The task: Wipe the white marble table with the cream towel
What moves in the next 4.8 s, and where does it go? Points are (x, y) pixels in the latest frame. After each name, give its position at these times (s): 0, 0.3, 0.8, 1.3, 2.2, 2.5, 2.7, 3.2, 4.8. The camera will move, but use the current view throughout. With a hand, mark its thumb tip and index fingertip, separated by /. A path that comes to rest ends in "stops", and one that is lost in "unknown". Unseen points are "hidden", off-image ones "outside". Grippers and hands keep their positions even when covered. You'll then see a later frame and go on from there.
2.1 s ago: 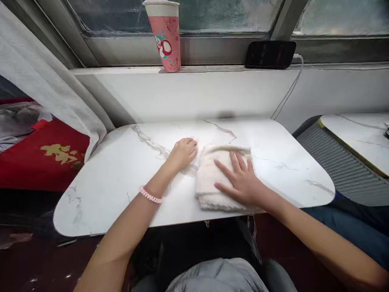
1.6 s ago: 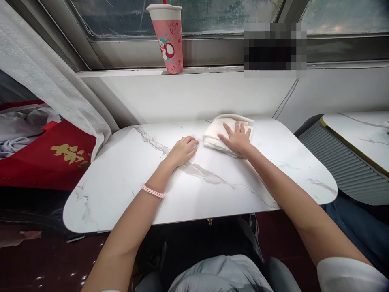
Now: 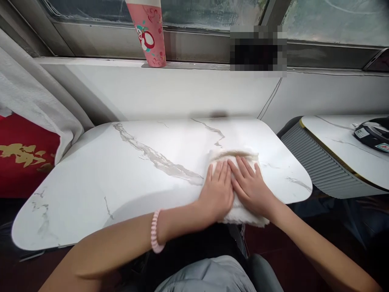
cream folded towel: (236, 185) (241, 169) (241, 131) (273, 184) (260, 147) (237, 180) (208, 168) (188, 132) (153, 135)
left hand: (233, 186)/(231, 167) (241, 171)/(238, 155) (241, 130)/(238, 120) (273, 191)/(269, 170) (259, 147)/(255, 135) (235, 185)/(229, 166) (205, 171)/(201, 153) (183, 131)/(184, 122) (145, 136)/(147, 126)
right hand: (232, 179)/(227, 162) (240, 163)/(235, 151) (240, 125)/(238, 118) (275, 179)/(264, 162) (259, 142)/(254, 133) (234, 176)/(227, 160) (205, 162)/(201, 149) (186, 128)/(186, 120) (149, 132)/(150, 124)

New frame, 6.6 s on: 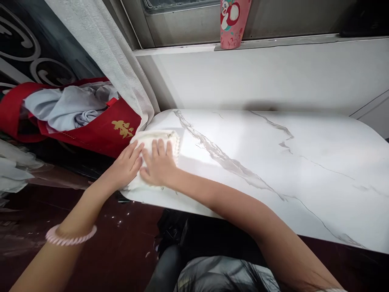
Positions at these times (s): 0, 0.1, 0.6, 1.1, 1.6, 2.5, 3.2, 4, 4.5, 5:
cream folded towel: (153, 159) (143, 175) (163, 147) (202, 132) (243, 197) (254, 122) (294, 188) (290, 127) (368, 217) (340, 151)
left hand: (140, 159)/(144, 145) (130, 174)/(137, 160) (154, 150)/(161, 139) (199, 136)/(198, 125) (239, 200)/(247, 176) (253, 122)/(259, 111) (301, 193)/(304, 170) (298, 131)/(288, 116) (380, 231)/(364, 190) (347, 157)/(338, 135)
right hand: (142, 169)/(146, 149) (131, 188)/(136, 163) (153, 157)/(155, 140) (198, 140)/(194, 126) (241, 218)/(231, 187) (254, 127)/(249, 115) (298, 202)/(283, 171) (294, 126)/(288, 116) (376, 224)/(369, 191) (346, 149)/(336, 134)

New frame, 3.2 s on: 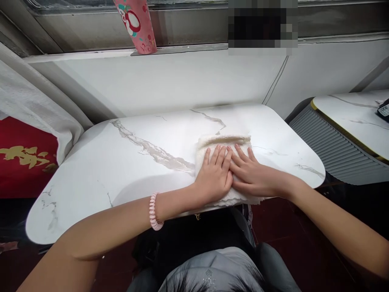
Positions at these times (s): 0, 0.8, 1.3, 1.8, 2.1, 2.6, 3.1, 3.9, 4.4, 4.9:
cream folded towel: (226, 169) (223, 119) (273, 174) (257, 131) (257, 117) (262, 121) (293, 173) (222, 118) (214, 132) (198, 187)
left hand: (231, 171)/(232, 152) (227, 121)/(219, 110) (280, 182)/(268, 156) (260, 134)/(253, 118) (259, 119)/(254, 107) (262, 124)/(257, 111) (293, 180)/(289, 154) (221, 120)/(218, 108) (211, 135)/(210, 121) (198, 196)/(193, 170)
right hand: (228, 180)/(217, 157) (224, 117)/(220, 110) (278, 177)/(269, 155) (258, 128)/(253, 118) (258, 114)/(254, 108) (262, 119)/(258, 111) (293, 174)/(289, 154) (220, 115)/(220, 108) (211, 130)/(211, 119) (193, 191)/(191, 166)

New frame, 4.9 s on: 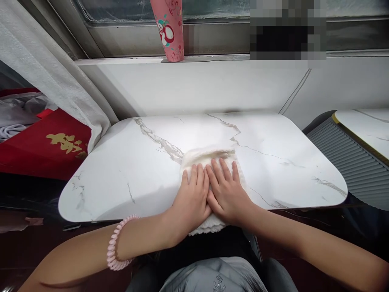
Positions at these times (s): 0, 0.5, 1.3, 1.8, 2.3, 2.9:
cream folded towel: (210, 188) (204, 140) (202, 135) (172, 195) (170, 141) (171, 134)
left hand: (210, 197)/(207, 171) (203, 143)/(201, 129) (200, 138)/(197, 126) (174, 203)/(170, 178) (167, 146)/(166, 131) (168, 137)/(167, 125)
right hand: (206, 191)/(205, 167) (203, 138)/(201, 128) (200, 133)/(199, 124) (165, 202)/(165, 174) (165, 140)/(167, 129) (166, 133)/(168, 123)

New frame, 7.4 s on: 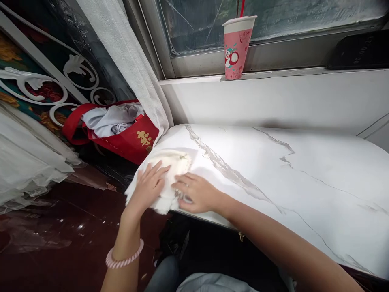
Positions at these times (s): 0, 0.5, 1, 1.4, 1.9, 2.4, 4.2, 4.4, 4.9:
cream folded towel: (160, 179) (178, 146) (209, 146) (216, 192) (240, 142) (252, 164) (278, 189) (278, 157) (279, 148)
left hand: (161, 176)/(169, 167) (175, 145)/(179, 138) (211, 146)/(213, 137) (223, 198)/(222, 176) (247, 143)/(246, 132) (261, 166)/(258, 150) unknown
right hand: (177, 200)/(173, 187) (181, 184)/(176, 179) (218, 147)/(214, 140) (223, 189)/(221, 171) (249, 137)/(247, 130) (262, 161)/(260, 150) (278, 177)/(286, 161) (275, 151)/(283, 139) (278, 140)/(285, 131)

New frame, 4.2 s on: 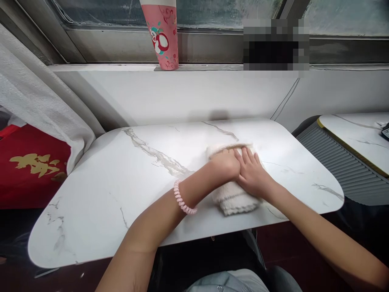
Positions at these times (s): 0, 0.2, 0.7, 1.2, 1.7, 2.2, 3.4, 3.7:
cream folded towel: (233, 178) (228, 148) (228, 139) (262, 195) (244, 149) (241, 137) (255, 148) (284, 186)
right hand: (231, 166)/(235, 150) (225, 143)/(229, 130) (225, 132)/(229, 123) (258, 185)/(255, 163) (243, 140)/(245, 130) (242, 131)/(244, 121) (254, 140)/(255, 130) (280, 175)/(275, 157)

